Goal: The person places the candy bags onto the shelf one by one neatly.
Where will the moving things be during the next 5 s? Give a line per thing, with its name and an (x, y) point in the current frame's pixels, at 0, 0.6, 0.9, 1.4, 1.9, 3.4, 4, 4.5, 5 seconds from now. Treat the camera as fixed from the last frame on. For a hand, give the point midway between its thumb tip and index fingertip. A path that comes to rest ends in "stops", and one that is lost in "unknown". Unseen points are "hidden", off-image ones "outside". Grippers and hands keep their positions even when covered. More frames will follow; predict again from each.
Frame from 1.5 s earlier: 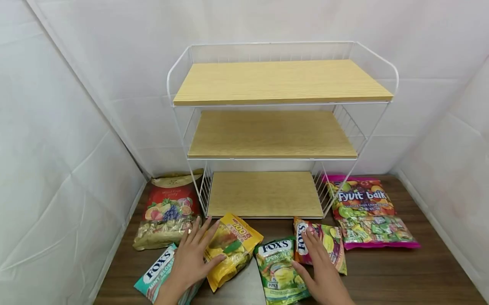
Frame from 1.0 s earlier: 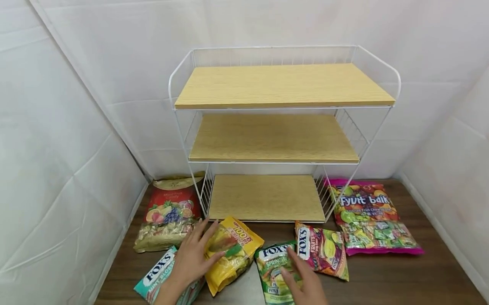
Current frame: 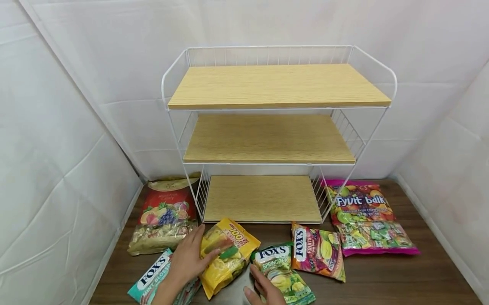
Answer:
yellow mango candy bag: (227, 255) (227, 255) (228, 255) (228, 256) (229, 255) (227, 241) (225, 234) (223, 226) (224, 219)
left hand: (215, 234) (217, 234) (219, 236) (220, 239) (221, 241) (216, 235) (209, 232) (205, 229) (204, 222)
right hand: (250, 269) (242, 270) (240, 270) (237, 269) (238, 265) (237, 255) (239, 250) (242, 245) (243, 243)

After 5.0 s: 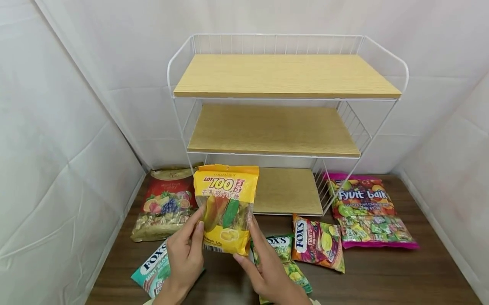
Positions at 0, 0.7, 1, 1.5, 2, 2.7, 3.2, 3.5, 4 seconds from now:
yellow mango candy bag: (227, 208) (228, 192) (228, 184) (227, 171) (228, 156) (229, 126) (229, 112) (230, 103) (232, 92)
left hand: (207, 212) (208, 198) (207, 191) (205, 180) (204, 167) (202, 139) (200, 124) (201, 110) (204, 96)
right hand: (246, 232) (250, 218) (251, 212) (252, 199) (254, 185) (259, 160) (260, 144) (262, 133) (266, 116)

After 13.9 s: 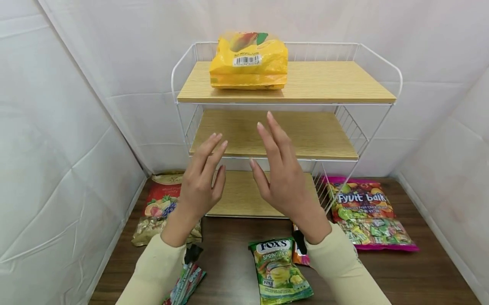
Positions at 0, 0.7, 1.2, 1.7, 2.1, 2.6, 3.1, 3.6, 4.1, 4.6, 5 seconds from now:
teal Fox's candy bag: (186, 281) (186, 281) (186, 281) (186, 281) (186, 281) (173, 272) (171, 271) (170, 270) (173, 269) stops
left hand: (228, 154) (216, 199) (195, 228) (183, 250) (174, 262) (157, 272) (159, 281) (163, 282) (163, 279) (163, 279) (167, 276)
right hand: (257, 145) (232, 192) (220, 213) (205, 228) (199, 243) (194, 255) (191, 260) stops

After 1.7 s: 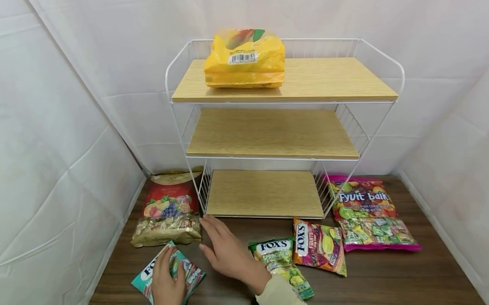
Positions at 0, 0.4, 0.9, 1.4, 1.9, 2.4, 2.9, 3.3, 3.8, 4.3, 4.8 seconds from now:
teal Fox's candy bag: (170, 272) (170, 272) (168, 275) (167, 275) (167, 274) (170, 272) (172, 271) (172, 271) (174, 270) (176, 270) (181, 266)
left hand: (182, 251) (173, 263) (155, 273) (158, 282) (162, 283) (162, 280) (162, 280) (166, 276) (170, 274) (172, 272) (179, 267)
right hand: (203, 229) (197, 244) (192, 256) (190, 261) (188, 264) (189, 262) (189, 262) (190, 262) (191, 263) (193, 264) (198, 262)

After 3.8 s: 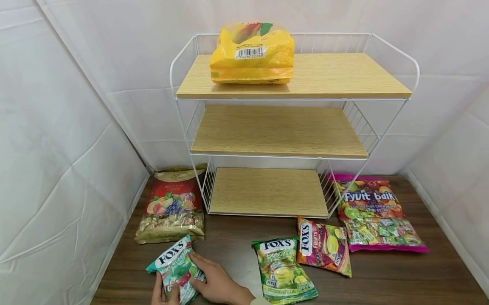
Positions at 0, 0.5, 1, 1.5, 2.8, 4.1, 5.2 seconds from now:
teal Fox's candy bag: (177, 269) (180, 270) (185, 266) (190, 258) (219, 235) (250, 210) (281, 181)
left hand: (173, 271) (175, 269) (183, 265) (189, 259) (216, 236) (243, 215) (269, 192)
right hand: (194, 261) (196, 262) (201, 260) (207, 254) (234, 237) (263, 221) (294, 200)

